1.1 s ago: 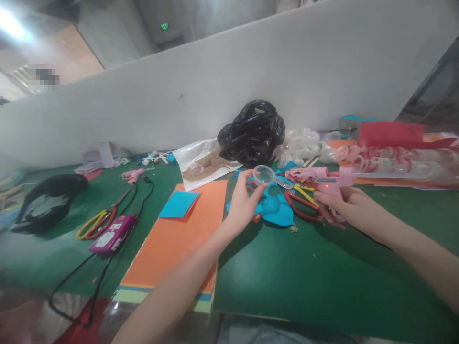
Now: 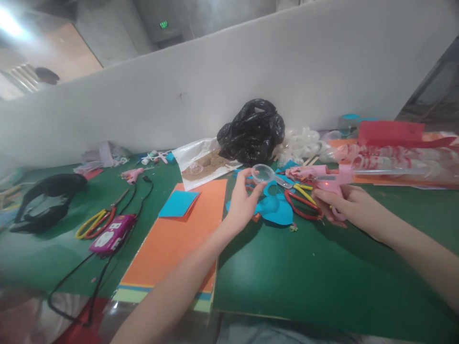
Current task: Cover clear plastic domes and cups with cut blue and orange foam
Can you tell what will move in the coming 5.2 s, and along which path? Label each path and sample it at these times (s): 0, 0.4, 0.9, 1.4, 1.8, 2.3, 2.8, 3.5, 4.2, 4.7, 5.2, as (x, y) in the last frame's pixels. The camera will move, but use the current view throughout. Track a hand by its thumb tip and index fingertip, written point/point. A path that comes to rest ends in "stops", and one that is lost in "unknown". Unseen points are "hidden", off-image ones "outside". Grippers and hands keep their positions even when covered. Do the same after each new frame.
clear plastic dome: (263, 174) (266, 177) (267, 178) (264, 176) (264, 175) (264, 176) (263, 176) (273, 181) (278, 185) stops
left hand: (264, 182)/(257, 173) (269, 185)/(261, 172) (268, 188)/(263, 175) (265, 186)/(260, 173) (265, 186)/(261, 173) (264, 186)/(260, 174) (264, 186)/(260, 174) (271, 191)/(267, 175) (277, 196)/(274, 178) stops
right hand: (308, 190)/(328, 215) (310, 190)/(321, 206) (309, 189)/(327, 209) (307, 196)/(335, 223) (307, 197)/(334, 226) (308, 196)/(335, 226) (308, 197)/(336, 226) (310, 193)/(317, 210) (305, 197)/(333, 227) stops

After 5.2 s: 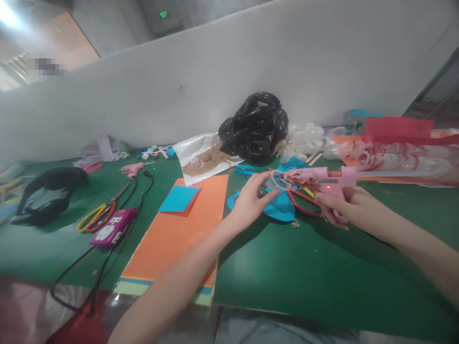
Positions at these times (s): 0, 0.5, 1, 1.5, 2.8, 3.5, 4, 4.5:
clear plastic dome: (280, 181) (281, 181) (281, 182) (261, 172) (276, 202) stops
pink hot glue gun: (330, 181) (330, 180) (330, 181) (365, 159) (361, 159) (359, 159) (350, 165) (345, 171)
left hand: (278, 192)/(276, 174) (278, 192)/(277, 175) (279, 192)/(276, 175) (267, 179)/(261, 165) (281, 209)/(282, 194) stops
right hand: (309, 195)/(336, 224) (308, 195)/(337, 224) (309, 195)/(336, 225) (339, 168)/(335, 181) (335, 169)/(332, 182) (335, 171)/(331, 182) (337, 176)/(349, 169) (340, 179)/(349, 177)

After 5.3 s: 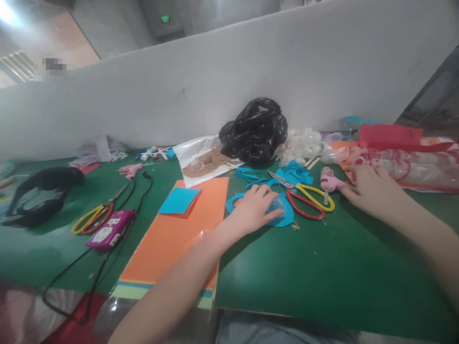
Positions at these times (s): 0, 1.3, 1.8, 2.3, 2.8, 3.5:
clear plastic dome: (275, 206) (291, 197) (291, 196) (289, 195) (265, 181) (257, 175)
pink hot glue gun: (337, 184) (347, 186) stops
blue foam piece: (280, 212) (291, 195) (289, 197) (288, 196) (267, 182) (256, 174)
left hand: (284, 213)/(278, 200) (299, 215)/(283, 179) (294, 208)/(283, 185) (293, 212)/(287, 184) (273, 190)/(264, 169) (263, 182)/(252, 166)
right hand: (342, 185)/(344, 174) (292, 206)/(295, 181) (291, 206)/(295, 182) (291, 206)/(293, 182) (301, 199)/(295, 190) (295, 194)/(307, 196)

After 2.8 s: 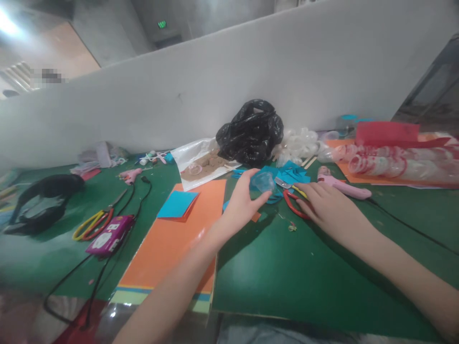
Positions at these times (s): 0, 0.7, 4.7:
clear plastic dome: (262, 183) (254, 177) (252, 169)
blue foam piece: (264, 183) (253, 176) (255, 170)
left hand: (270, 192)/(260, 171) (260, 184)/(248, 168) (247, 166)/(247, 163)
right hand: (298, 200)/(293, 191) (293, 194)/(305, 196) unknown

